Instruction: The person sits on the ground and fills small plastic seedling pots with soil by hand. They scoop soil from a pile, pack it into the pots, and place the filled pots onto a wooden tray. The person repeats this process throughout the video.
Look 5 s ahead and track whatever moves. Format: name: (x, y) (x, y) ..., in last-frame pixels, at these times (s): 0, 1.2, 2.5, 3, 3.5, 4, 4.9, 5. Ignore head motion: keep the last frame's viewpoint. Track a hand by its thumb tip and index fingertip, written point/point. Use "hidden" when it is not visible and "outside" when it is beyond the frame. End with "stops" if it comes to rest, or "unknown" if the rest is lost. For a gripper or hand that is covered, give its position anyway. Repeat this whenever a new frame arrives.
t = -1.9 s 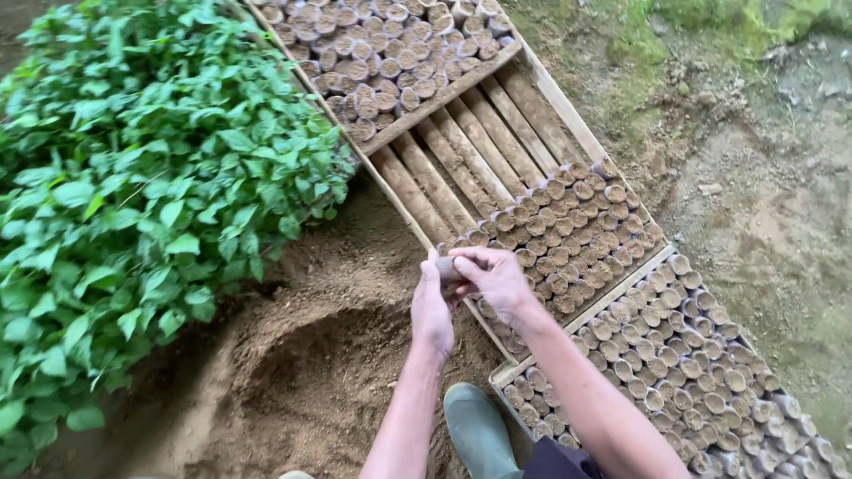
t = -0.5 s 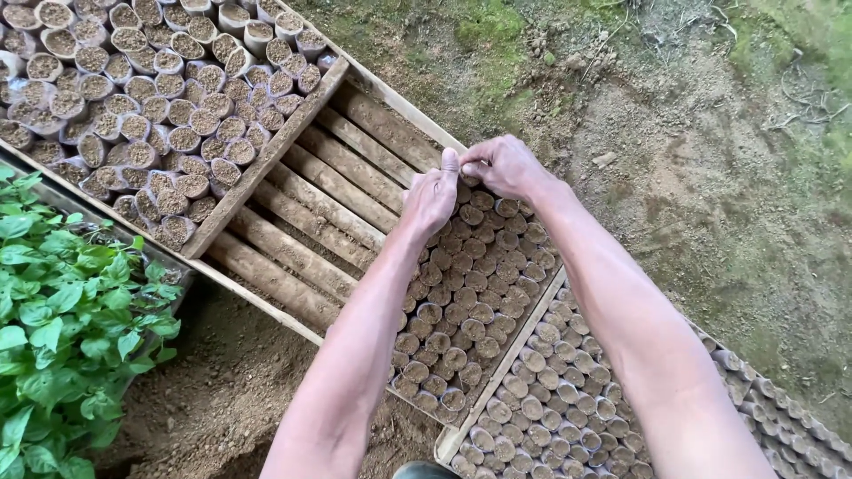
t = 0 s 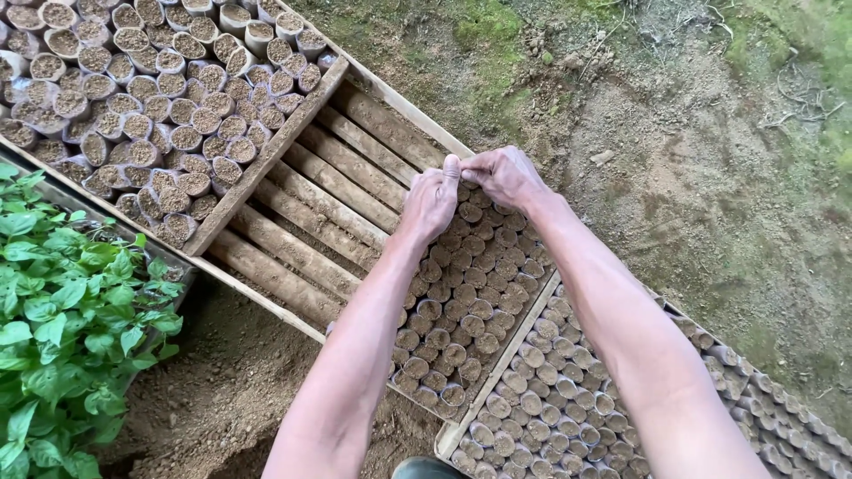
left hand: (449, 160)/(462, 191) outside outside outside outside outside outside outside
right hand: (461, 177)/(450, 169) outside outside outside outside outside outside outside

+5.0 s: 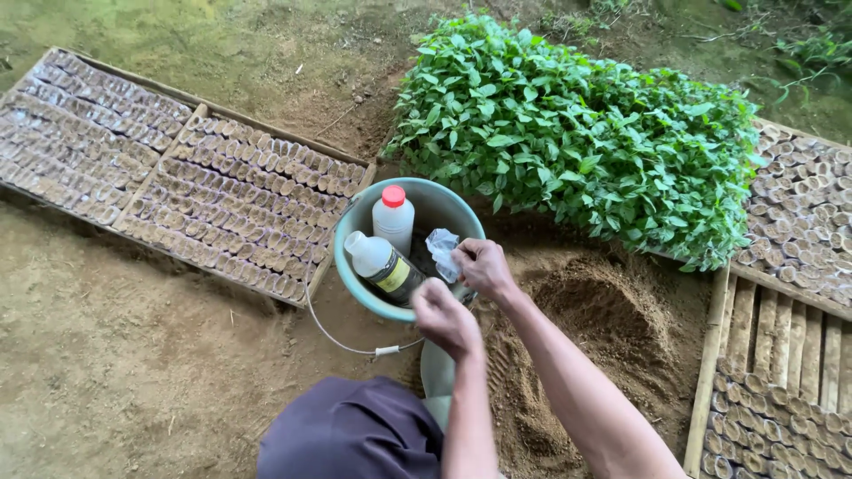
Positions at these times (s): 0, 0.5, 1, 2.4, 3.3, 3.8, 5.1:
small plastic seedling pot: hidden hidden (507, 283) (630, 330) (650, 308) (644, 329) (614, 354)
left hand: (431, 280)/(440, 287) (410, 247)/(413, 249) (492, 276)/(497, 283) (626, 346)/(609, 313) (642, 294)/(646, 290) (638, 331)/(642, 333) (617, 338)/(617, 343)
right hand: (455, 254)/(450, 261) (451, 262)/(446, 257) (538, 282)/(529, 277) (633, 336)/(631, 329) (659, 318)/(660, 309) (648, 335)/(651, 328) (608, 355)/(612, 355)

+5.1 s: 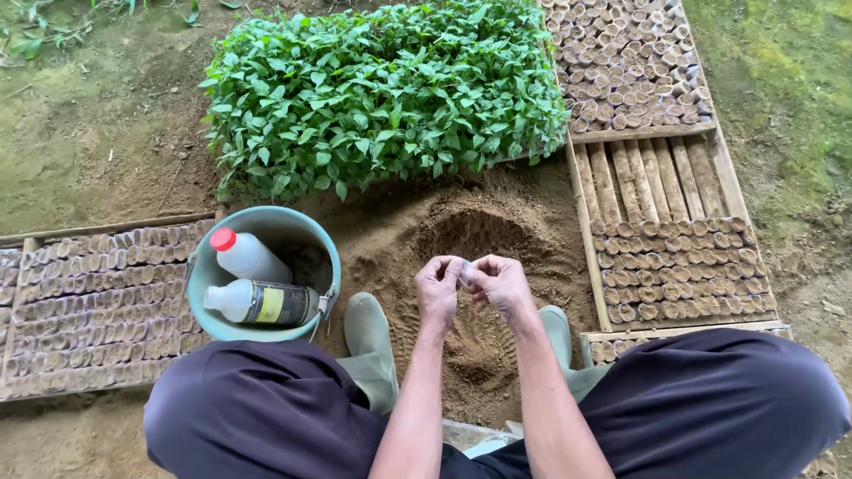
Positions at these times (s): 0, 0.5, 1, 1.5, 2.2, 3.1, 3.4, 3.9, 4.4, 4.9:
small plastic seedling pot: (466, 271) (470, 266) (469, 256) (465, 261) (422, 269) (425, 270) (427, 272) stops
left hand: (461, 257)/(462, 261) (464, 252)/(468, 257) (463, 267)/(458, 255) (461, 264)/(462, 265) (419, 274)/(422, 273) (419, 274)/(422, 274) (421, 276)/(424, 275) (421, 280)/(424, 281) (434, 283)/(437, 284) (435, 284)/(438, 284)
right hand: (462, 274)/(467, 272) (472, 263)/(475, 262) (480, 259)/(478, 256) (471, 260)/(467, 258) (460, 322)/(489, 305) (464, 274)/(489, 266) (434, 310)/(436, 283) (445, 280)/(446, 281) (441, 269)/(438, 270) (444, 270)/(439, 268)

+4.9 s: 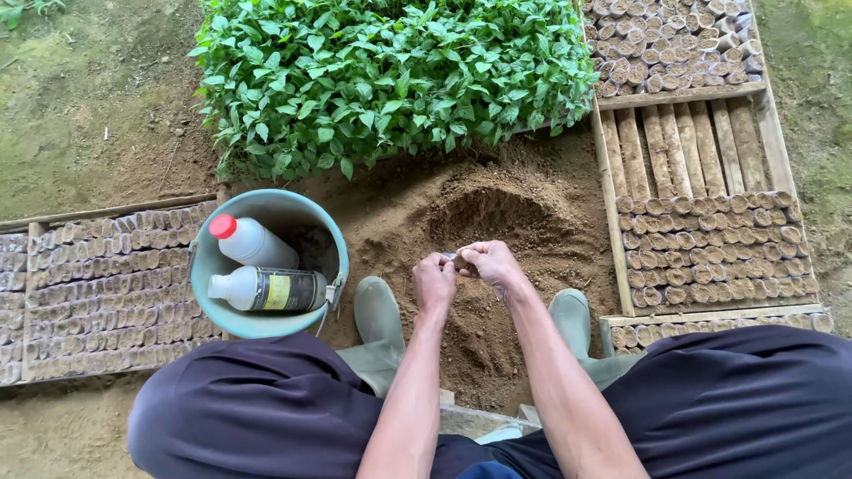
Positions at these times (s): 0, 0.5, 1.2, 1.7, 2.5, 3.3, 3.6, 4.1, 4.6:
left hand: (453, 268)/(456, 267) (452, 268)/(457, 267) (449, 266)/(454, 264) (442, 261)/(452, 268) (426, 253)/(430, 245) (429, 256)/(435, 248) (431, 256)/(437, 245) stops
right hand: (462, 253)/(457, 251) (461, 255)/(454, 255) (462, 275)/(458, 272) (461, 270)/(459, 269) (462, 256)/(460, 250) (469, 305)/(467, 305) (467, 269)/(469, 266) (458, 238)/(457, 241) (451, 243)/(447, 244)

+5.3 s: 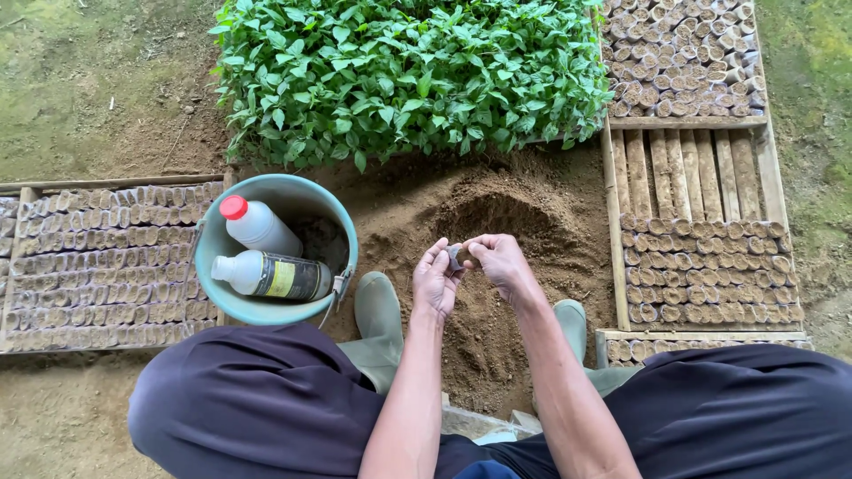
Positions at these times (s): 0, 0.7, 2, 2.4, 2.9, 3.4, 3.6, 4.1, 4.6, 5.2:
right hand: (470, 246)/(461, 244) (476, 251)/(465, 246) (449, 318)/(458, 285) (461, 305)/(459, 301) (482, 242)/(476, 240) (472, 249)/(461, 243) (474, 254)/(461, 245) (472, 247)/(466, 238) (452, 246)/(460, 241) (467, 320)/(468, 315)

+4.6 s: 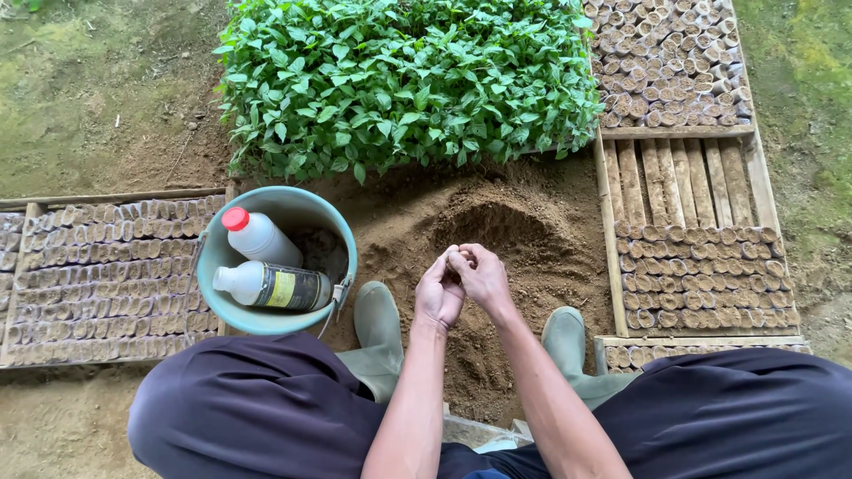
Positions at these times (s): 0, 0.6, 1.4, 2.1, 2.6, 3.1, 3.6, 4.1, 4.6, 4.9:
small plastic seedling pot: (457, 262) (440, 260) (454, 263) (454, 262) (457, 264) (457, 261) (462, 262) (476, 260) (510, 260) (528, 265)
left hand: (444, 254)/(454, 245) (429, 256)/(446, 249) (441, 256)/(449, 247) (439, 252)/(451, 245) (442, 256)/(451, 246) (448, 253)/(454, 241) (454, 253)/(458, 242) (463, 250)/(474, 241) (504, 253)/(510, 247) (527, 255)/(528, 249)
right hand: (448, 254)/(456, 250) (465, 328)/(467, 324) (462, 254)/(454, 249) (462, 248)/(456, 243) (453, 250)/(453, 245) (457, 248)/(458, 248) (468, 244)/(466, 248) (498, 243)/(496, 252) (513, 254)/(513, 254) (530, 258)/(530, 255)

